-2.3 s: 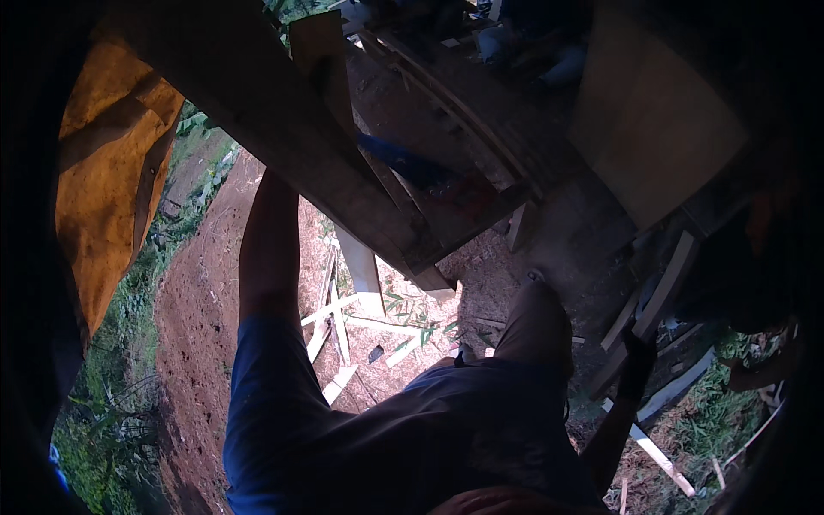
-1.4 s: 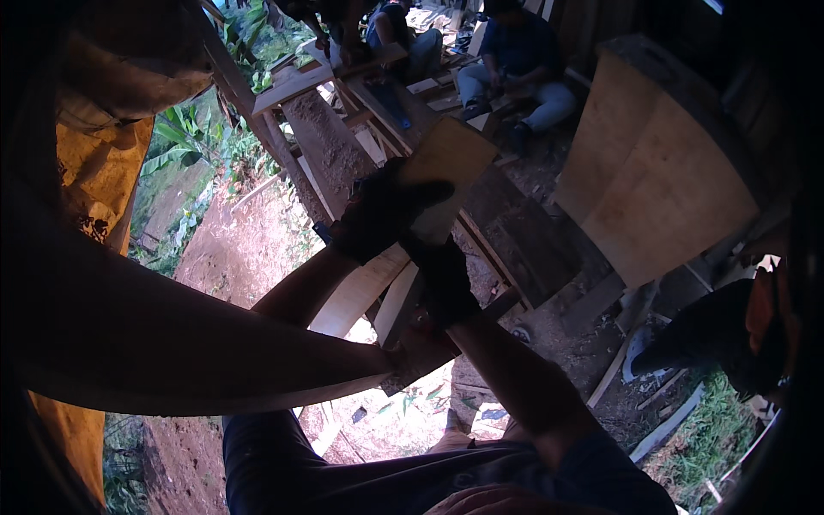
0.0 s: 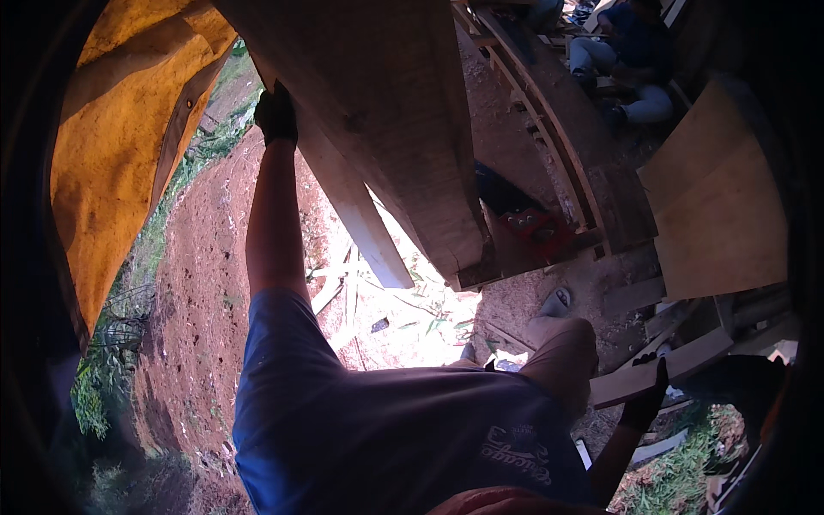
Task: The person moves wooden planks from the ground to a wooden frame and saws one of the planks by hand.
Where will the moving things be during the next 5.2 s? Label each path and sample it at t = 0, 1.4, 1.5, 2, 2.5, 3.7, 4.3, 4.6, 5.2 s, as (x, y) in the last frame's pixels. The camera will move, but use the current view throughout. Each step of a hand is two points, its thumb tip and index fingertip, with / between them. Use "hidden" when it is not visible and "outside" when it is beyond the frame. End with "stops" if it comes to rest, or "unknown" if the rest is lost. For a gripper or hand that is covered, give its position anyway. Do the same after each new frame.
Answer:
short wooden plank: (661, 368) (598, 359) (603, 367) (604, 384) (613, 395) (568, 145) (583, 142) (585, 139) (584, 135)
long wooden plank: (331, 180) (235, 237) (263, 222) (429, 129) (454, 138) (573, 126) (510, 139) (518, 136) (520, 134)
left hand: (283, 77)/(273, 96) (226, 314)/(227, 302) (241, 286)/(246, 272) (345, 144)/(361, 139) (370, 180)/(384, 176) (595, 199)/(581, 159) (557, 167)/(550, 125) (552, 164)/(546, 122) (551, 163)/(548, 122)
right hand: (663, 362)/(656, 352) (595, 357)/(591, 354) (593, 372)/(598, 362) (611, 378)/(599, 376) (613, 395)/(610, 382) (584, 147)/(570, 135) (612, 199)/(631, 186) (610, 196)/(629, 183) (607, 195)/(625, 188)

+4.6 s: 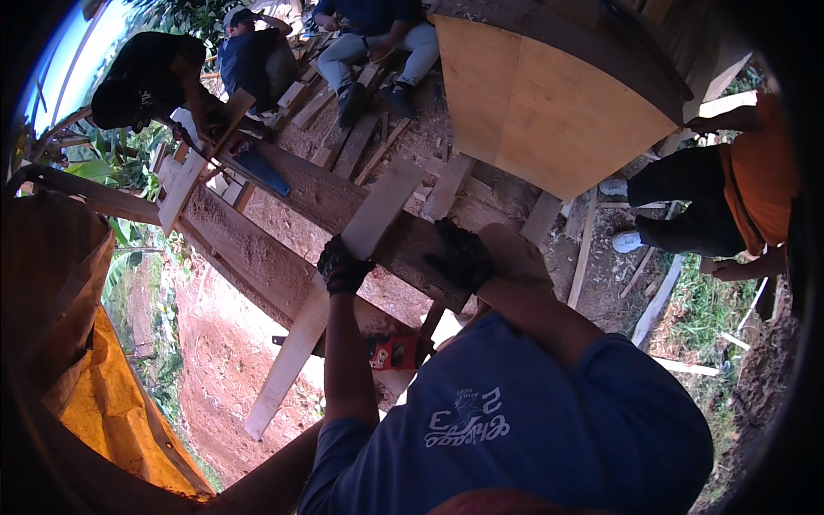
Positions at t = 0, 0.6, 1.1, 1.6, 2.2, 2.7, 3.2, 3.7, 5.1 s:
short wooden plank: (379, 214) (375, 212) (376, 213) (376, 217) (375, 214) (373, 217) (374, 215) (374, 215) (395, 182)
left hand: (371, 266)/(340, 238) (370, 267)/(341, 238) (370, 268)/(338, 239) (373, 268)/(340, 239) (370, 269)/(335, 239) (369, 271)/(334, 240) (370, 267)/(339, 242) (370, 268)/(336, 239) (392, 234)/(354, 207)
right hand: (430, 257)/(439, 222) (426, 259)/(440, 224) (576, 92)/(587, 78) (607, 31)/(611, 18) (430, 262)/(441, 228) stops

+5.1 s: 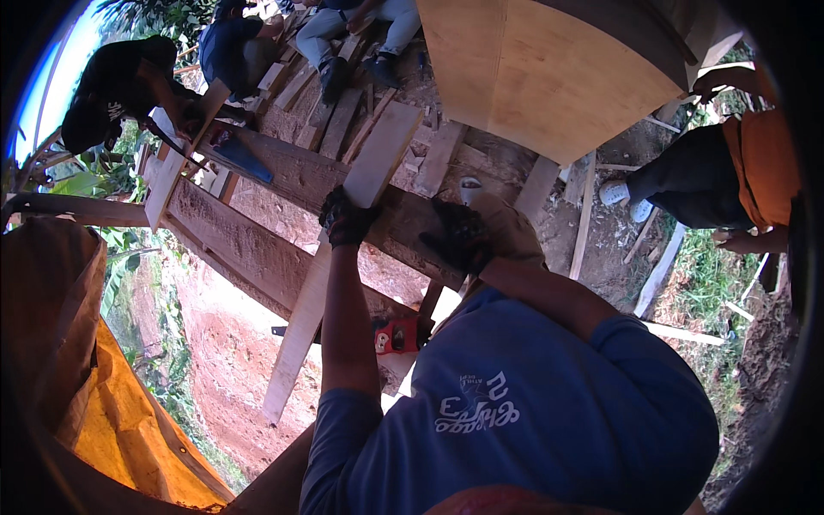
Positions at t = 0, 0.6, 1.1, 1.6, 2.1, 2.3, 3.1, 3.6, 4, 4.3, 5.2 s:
short wooden plank: (381, 156) (353, 175) stops
long wooden plank: (328, 255) (314, 286) (314, 286) (314, 286) (314, 286) (314, 286) (314, 286) (319, 273) (327, 281) (329, 279) (325, 273)
red-handled handsaw: (373, 336) (373, 336) (360, 332) (336, 356) (384, 361) (387, 351) (424, 274) (441, 205) (350, 258) (352, 261) (379, 255)
left hand: (382, 210)/(341, 185) (353, 252)/(337, 249) (427, 333)/(411, 330) (390, 354)/(384, 358) (418, 369)/(399, 358) (424, 343)/(398, 321) (365, 284)/(324, 269) (345, 269)/(302, 262) (354, 267)/(312, 266) (353, 260)/(310, 266) (353, 260)/(308, 257)
right hand: (425, 236)/(437, 199) (430, 231)/(438, 196) (430, 226)/(439, 192) (434, 286)/(419, 262) (418, 356)/(392, 340) (434, 324)/(420, 303) (506, 252)/(490, 229) (532, 217)/(519, 188) (407, 273)/(392, 255) (396, 286)/(383, 263) (432, 280)/(419, 257)

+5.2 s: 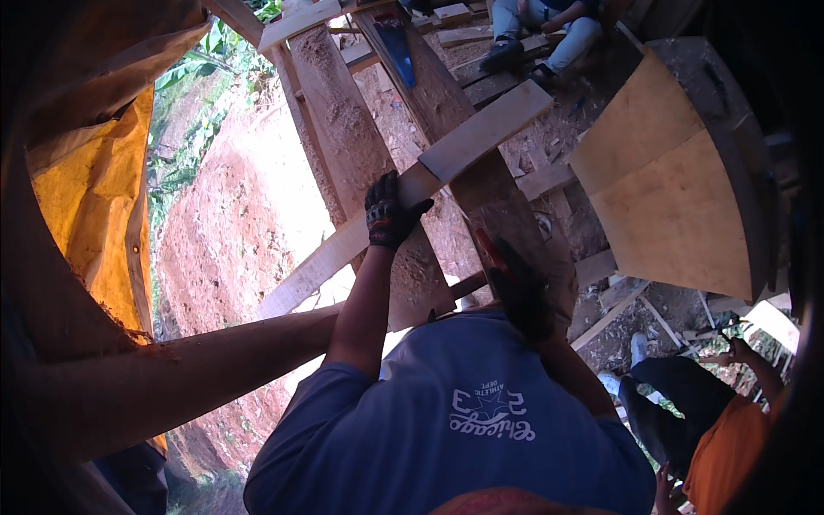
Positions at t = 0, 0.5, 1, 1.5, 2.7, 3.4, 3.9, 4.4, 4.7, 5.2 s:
long wooden plank: (397, 196) (399, 194) (399, 192) (394, 194) (391, 206) (383, 211) (380, 212) stops
red-handled handsaw: (467, 219) (471, 218) (478, 219) (482, 227) (469, 197) (433, 177) stops
left hand: (428, 205)/(394, 172) (435, 204)/(410, 166) (434, 202)/(408, 166) (418, 191)/(410, 164) (423, 191)/(417, 166) stops
right hand: (494, 273)/(499, 247) (500, 264)/(502, 241) (512, 266)/(513, 244) (523, 275)/(524, 255) (517, 251)/(514, 227) (469, 214)/(466, 191) (469, 214)/(465, 191) (467, 216)/(465, 192) (472, 216)/(469, 195) (476, 217)/(470, 195)

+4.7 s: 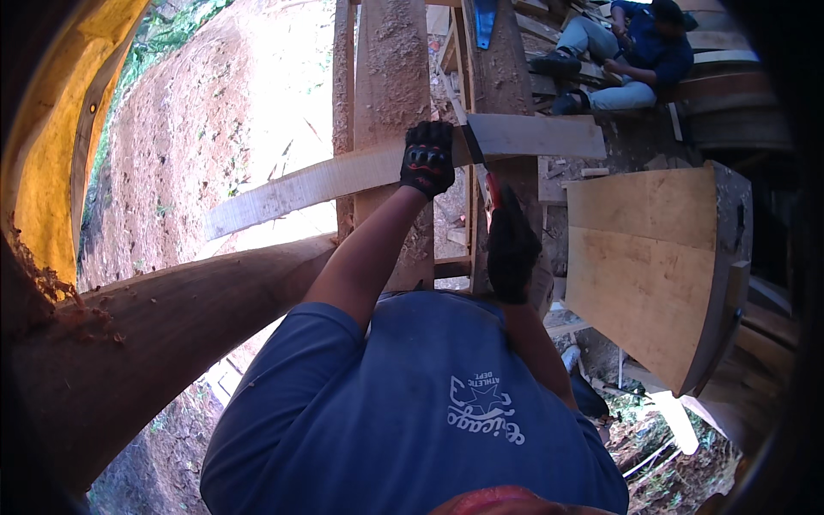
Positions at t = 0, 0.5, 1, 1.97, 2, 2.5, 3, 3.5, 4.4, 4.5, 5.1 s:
short wooden plank: (532, 135) (532, 135) (532, 135) (523, 127) (528, 126) (457, 74) (448, 40) stops
red-handled handsaw: (478, 157) (476, 158) (481, 158) (595, 237) (596, 240) (557, 210) (508, 207) (507, 189) (480, 147) (477, 144) (488, 190)
left hand: (446, 155)/(449, 127) (446, 154)/(449, 130) (447, 155)/(449, 133) (477, 151)/(463, 102) (474, 145)/(461, 96) (441, 140)/(407, 91) (444, 160)/(444, 140) (451, 157)/(449, 136) (453, 162)/(451, 140) stops
right hand: (499, 213)/(506, 190) (501, 214)/(506, 191) (506, 215)/(509, 197) (588, 303)/(600, 294) (586, 305)/(598, 296) (561, 282)/(572, 266) (514, 277)/(538, 246) (520, 243)/(533, 215) (501, 192)/(512, 168) (498, 196)/(510, 171) (501, 249)/(514, 222)

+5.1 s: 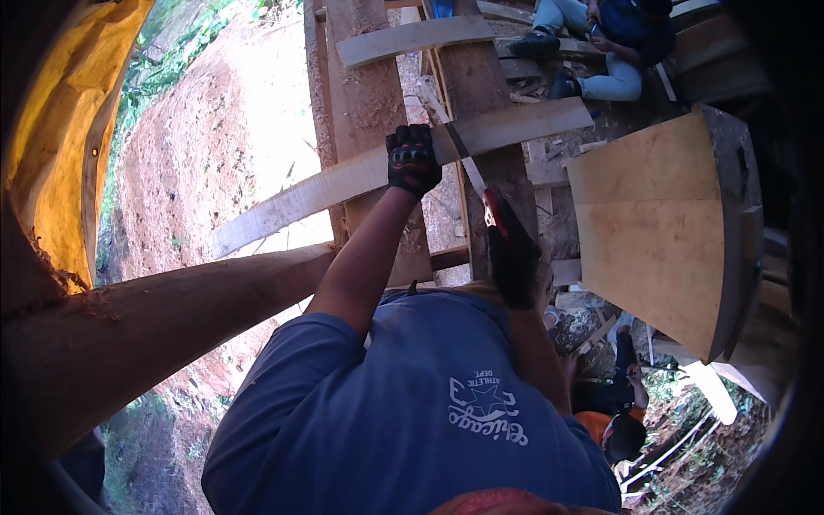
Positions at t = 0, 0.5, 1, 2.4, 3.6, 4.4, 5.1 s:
long wooden plank: (394, 162) (406, 156) (411, 155) (404, 155) (397, 157) (397, 157) (406, 152)
red-handled handsaw: (471, 174) (483, 184) (479, 180) (471, 161) (465, 153) (474, 174) (474, 170)
right hand: (493, 231)/(502, 201) (503, 250)/(513, 220) (499, 242)/(508, 214) (493, 220)/(500, 191) (490, 212)/(499, 182) (501, 239)/(510, 209) (494, 233)/(504, 204)

